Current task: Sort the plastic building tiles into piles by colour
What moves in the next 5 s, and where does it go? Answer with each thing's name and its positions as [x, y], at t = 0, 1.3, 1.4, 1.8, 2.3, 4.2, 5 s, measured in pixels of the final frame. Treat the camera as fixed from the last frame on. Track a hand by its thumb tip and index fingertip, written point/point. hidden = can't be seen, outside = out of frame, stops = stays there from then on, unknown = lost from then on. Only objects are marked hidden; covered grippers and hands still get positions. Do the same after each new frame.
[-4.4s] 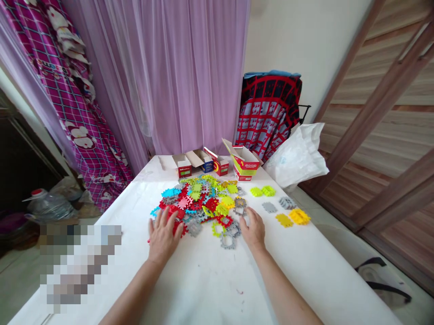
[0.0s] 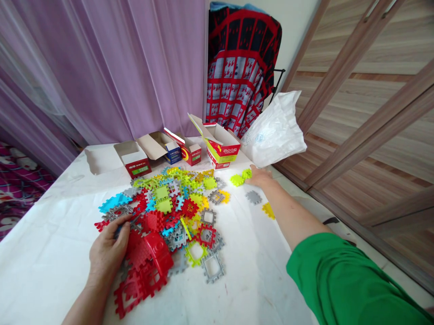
lime green open-centre tile: [248, 173] [235, 178] [236, 178] [238, 177] hidden [242, 179] [241, 179]
right hand: [246, 181]/[250, 169] [234, 183]/[234, 176] [234, 182]/[235, 176] [235, 181]/[237, 176] [221, 181]/[222, 172] [240, 180]/[247, 176] [241, 184]/[247, 178]

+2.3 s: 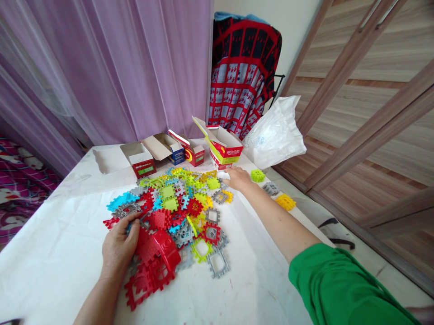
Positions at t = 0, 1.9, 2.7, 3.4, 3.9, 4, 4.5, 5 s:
left hand: [137, 221]/[140, 214] [136, 221]/[140, 214] [136, 220]/[140, 214] [137, 221]/[141, 214] [137, 221]/[141, 214] [137, 221]/[142, 214] [130, 226]/[136, 217] [184, 245]/[187, 222]
right hand: [224, 182]/[225, 173] [242, 181]/[249, 177] [243, 185]/[249, 179] [244, 186]/[249, 179] unknown

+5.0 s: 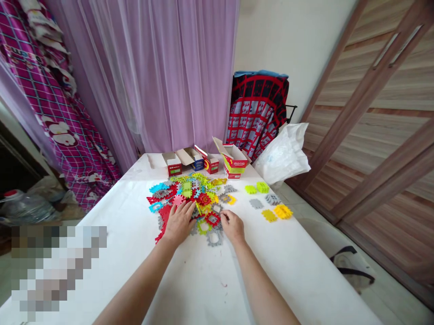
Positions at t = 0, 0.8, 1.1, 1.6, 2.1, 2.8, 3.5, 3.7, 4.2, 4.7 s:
lime green open-centre tile: hidden [193, 215] [203, 213] [214, 218] [216, 222] [213, 218] [267, 183] [264, 182] [262, 185] [262, 185]
left hand: [193, 219]/[197, 205] [195, 219]/[190, 209] [203, 221]/[199, 207] [214, 228]/[208, 214] [209, 222]/[210, 223] [206, 219]/[206, 223] [203, 220]/[207, 215] stops
right hand: [223, 215]/[219, 215] [222, 215]/[218, 216] [223, 214]/[219, 213] [220, 214]/[218, 213] [219, 215]/[220, 218] [211, 228]/[211, 212] [268, 189]/[266, 179] [268, 187]/[263, 178] [267, 189]/[260, 179] [252, 193]/[242, 187]

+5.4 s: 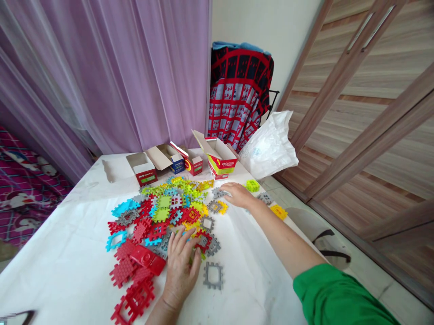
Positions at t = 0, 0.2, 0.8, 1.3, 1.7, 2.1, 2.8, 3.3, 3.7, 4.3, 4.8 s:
lime green solid tile: [163, 203] [163, 203] [164, 203] [161, 209] [191, 230] [198, 234] [231, 219] [231, 220] [231, 194] [225, 193] [224, 194]
lime green solid tile: [161, 215] [161, 215] [164, 214] [160, 212] [192, 234] [199, 238] [232, 221] [231, 221] [231, 196] [225, 194] [223, 196]
left hand: [194, 249]/[201, 241] [193, 250]/[201, 241] [166, 222]/[162, 219] [154, 213]/[157, 214] [188, 231]/[184, 236] [199, 243]/[193, 245] [188, 267]/[188, 256] [187, 264]/[188, 251] [189, 264]/[190, 252] [190, 263]/[191, 253] [185, 260]/[187, 251]
right hand: [227, 197]/[219, 192] [218, 209]/[212, 206] [221, 220]/[216, 218] [222, 221]/[217, 218] [212, 231]/[206, 225] [200, 250]/[200, 225] [237, 228]/[232, 214] [228, 224]/[235, 219] [233, 201]/[234, 193] [224, 198]/[226, 191] [225, 201]/[219, 195]

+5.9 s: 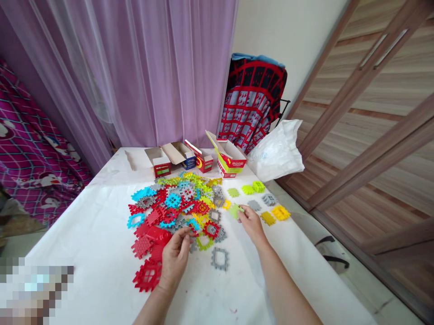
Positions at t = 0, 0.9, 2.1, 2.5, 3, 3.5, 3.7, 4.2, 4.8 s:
lime green solid tile: [235, 211] [236, 215] [234, 192] stops
red square frame tile: [211, 229] [211, 229] [211, 229] [211, 229] [211, 229] [211, 229] [211, 229] [216, 226] [239, 216]
left hand: [190, 235]/[189, 230] [191, 236]/[189, 230] [190, 236]/[189, 231] [190, 236]/[189, 231] [190, 237]/[191, 232] [196, 244]/[200, 238] stops
right hand: [238, 210]/[237, 206] [241, 222]/[240, 212] [233, 196]/[236, 191] [234, 196]/[237, 191] [236, 197]/[238, 193] [234, 212]/[232, 209] [225, 226]/[224, 222] [219, 233]/[219, 225] [244, 224]/[244, 217]

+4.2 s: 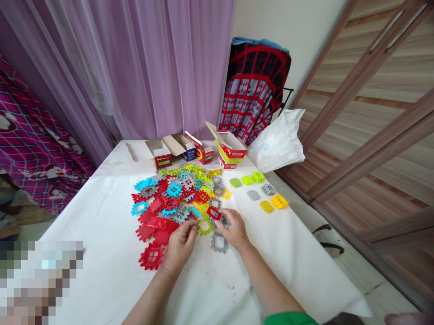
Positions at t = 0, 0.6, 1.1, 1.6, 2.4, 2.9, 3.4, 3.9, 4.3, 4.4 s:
red square frame tile: [215, 213] [237, 204] [235, 206] [235, 207] [238, 207] [241, 204] [240, 200] stops
left hand: [195, 228]/[198, 223] [196, 227]/[198, 224] [198, 229]/[202, 225] stops
right hand: [218, 220]/[218, 212] [243, 212]/[243, 205] [242, 214]/[241, 208] [238, 212]/[239, 203] [237, 212]/[243, 206] [241, 211]/[245, 203] [241, 207]/[246, 200] [243, 203]/[248, 198] stops

